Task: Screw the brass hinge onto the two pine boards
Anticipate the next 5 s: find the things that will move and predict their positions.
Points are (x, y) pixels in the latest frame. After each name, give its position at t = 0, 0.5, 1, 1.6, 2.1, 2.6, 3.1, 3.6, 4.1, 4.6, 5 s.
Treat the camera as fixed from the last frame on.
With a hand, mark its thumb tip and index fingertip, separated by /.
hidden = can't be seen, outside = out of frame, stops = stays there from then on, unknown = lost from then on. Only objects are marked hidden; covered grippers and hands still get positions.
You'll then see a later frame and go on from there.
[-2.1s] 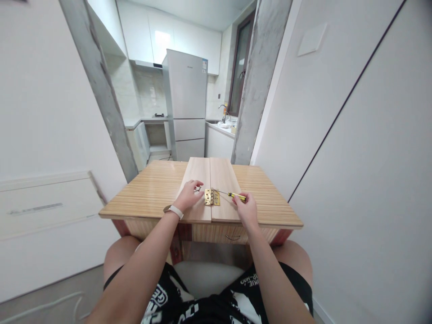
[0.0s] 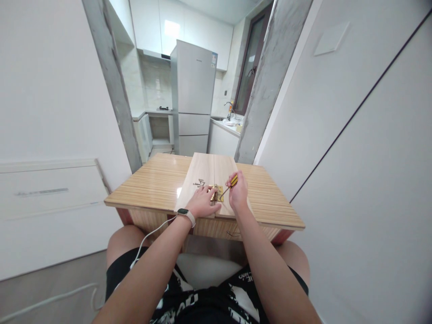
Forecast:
yellow and black screwdriver: (230, 184) (222, 188) (221, 190) (221, 180) (222, 181) (224, 179) (219, 179) (227, 180) (224, 179) (224, 179) (228, 180)
left hand: (220, 205)/(219, 192) (220, 205)/(219, 192) (220, 205)/(219, 192) (226, 184)/(226, 172) (224, 183)/(225, 179) (230, 182)/(229, 170) (224, 179)/(226, 170) (229, 180)/(237, 171) (227, 178)/(234, 170) (230, 179)/(233, 171) (231, 178)/(238, 170)
right hand: (240, 170)/(233, 179) (226, 168)/(225, 173) (222, 165)/(224, 176) (220, 165)/(221, 173) (216, 173)/(226, 177) (224, 178)/(220, 175) (230, 189)/(228, 187) stops

